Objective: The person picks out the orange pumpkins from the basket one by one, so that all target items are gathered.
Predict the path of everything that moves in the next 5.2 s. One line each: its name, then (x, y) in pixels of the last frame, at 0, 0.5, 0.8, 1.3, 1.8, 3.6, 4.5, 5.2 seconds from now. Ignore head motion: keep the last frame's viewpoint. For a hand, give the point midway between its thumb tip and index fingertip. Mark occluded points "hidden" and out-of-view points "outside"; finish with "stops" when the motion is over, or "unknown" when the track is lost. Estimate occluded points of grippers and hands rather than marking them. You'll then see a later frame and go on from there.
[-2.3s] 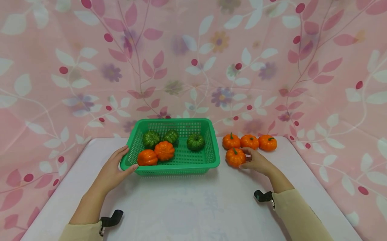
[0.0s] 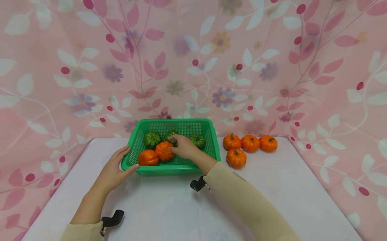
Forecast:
small orange pumpkin: (164, 151) (164, 152) (165, 153) (166, 153) (174, 149) (260, 152) (260, 157) (259, 161)
right hand: (166, 145) (165, 147) (165, 149) (167, 150) (175, 146) (262, 152) (260, 153) (259, 159)

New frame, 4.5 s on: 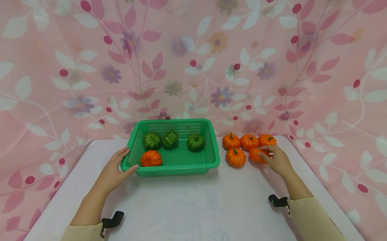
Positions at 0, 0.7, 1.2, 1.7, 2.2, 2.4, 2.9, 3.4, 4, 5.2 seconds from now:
right hand: (259, 152) (258, 158) (257, 157) (257, 157) (247, 146) (236, 144) (205, 142) (172, 146) (151, 151) (151, 152)

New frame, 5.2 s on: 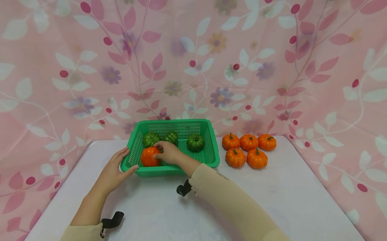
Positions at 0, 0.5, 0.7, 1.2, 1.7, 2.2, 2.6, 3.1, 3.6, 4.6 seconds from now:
small orange pumpkin: (151, 157) (161, 141) (169, 137) (211, 132) (261, 137) (283, 151) (284, 152) (284, 155) (283, 157) hidden
right hand: (151, 152) (163, 136) (172, 132) (217, 129) (268, 135) (289, 149) (288, 151) stops

